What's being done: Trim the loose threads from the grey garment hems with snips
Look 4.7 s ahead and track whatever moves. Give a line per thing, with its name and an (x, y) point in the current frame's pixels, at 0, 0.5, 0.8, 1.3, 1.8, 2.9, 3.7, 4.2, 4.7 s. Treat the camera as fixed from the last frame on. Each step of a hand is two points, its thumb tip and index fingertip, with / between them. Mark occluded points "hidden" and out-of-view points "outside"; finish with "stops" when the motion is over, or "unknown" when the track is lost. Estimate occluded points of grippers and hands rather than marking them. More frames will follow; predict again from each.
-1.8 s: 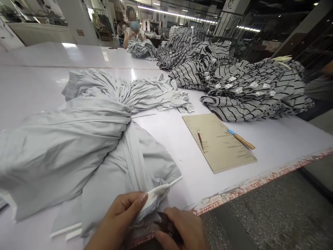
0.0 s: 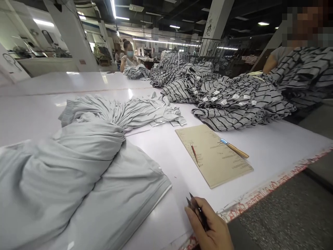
dark thread snips: (197, 210) (183, 219) (174, 224) (148, 221) (156, 216) (142, 239) (185, 209) (173, 203) (133, 210)
tied bundle of grey garments: hidden (105, 153) (103, 156) (100, 157) (99, 157) (97, 158) (103, 155) (97, 152) (91, 149)

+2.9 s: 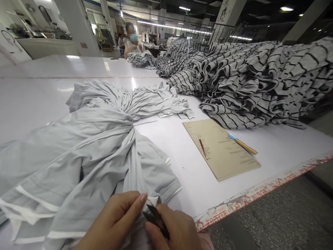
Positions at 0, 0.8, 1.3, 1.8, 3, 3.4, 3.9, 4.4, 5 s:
dark thread snips: (156, 220) (198, 197) (184, 191) (143, 195) (160, 185) (143, 186) (132, 193) (131, 191) (142, 184)
tied bundle of grey garments: (112, 144) (114, 142) (108, 139) (102, 136) (102, 137) (98, 140) (95, 143) stops
left hand: (148, 196)/(139, 223) (172, 191)/(174, 191) unknown
right hand: (148, 223)/(152, 221) (188, 193)/(188, 199) (174, 186)/(174, 194) (140, 198)/(141, 192) (147, 185)/(150, 184) (133, 186)/(134, 184) (124, 198)/(125, 198) (120, 195)/(125, 197) (131, 186)/(138, 191)

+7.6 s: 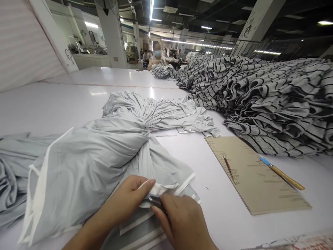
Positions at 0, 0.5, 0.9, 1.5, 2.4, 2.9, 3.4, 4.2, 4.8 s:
dark thread snips: (157, 203) (155, 202) (189, 190) (222, 201) (179, 200) (181, 188) (171, 204) (173, 207) (174, 206)
tied bundle of grey garments: (129, 149) (129, 150) (131, 148) (136, 146) (137, 146) (133, 147) (136, 148) stops
left hand: (160, 181)/(141, 193) (160, 181)/(142, 193) (155, 183)/(155, 192) (180, 173)/(180, 177) (166, 194)/(160, 202) (163, 189)/(158, 205) (166, 192)/(168, 206) (161, 193)/(166, 198) (151, 190)/(160, 185)
right hand: (157, 204)/(163, 213) (155, 203)/(161, 211) (182, 188)/(186, 196) (211, 193)/(217, 207) (173, 204)/(175, 203) (174, 189)/(177, 194) (165, 203)/(169, 213) (167, 208)/(171, 215) (168, 203)/(175, 217)

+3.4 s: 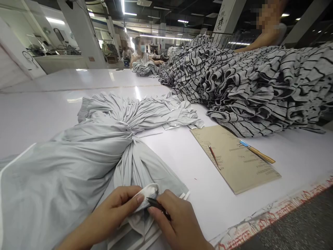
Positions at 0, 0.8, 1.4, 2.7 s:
dark thread snips: (158, 206) (160, 209) (161, 207) (203, 182)
tied bundle of grey garments: (112, 156) (111, 155) (113, 153) (117, 149)
left hand: (148, 196)/(153, 209) (144, 198)/(152, 201) (134, 197)/(145, 190) (178, 196)/(176, 197)
right hand: (151, 207)/(157, 216) (153, 211)/(159, 217) (154, 206)/(162, 219) (201, 181)/(205, 196)

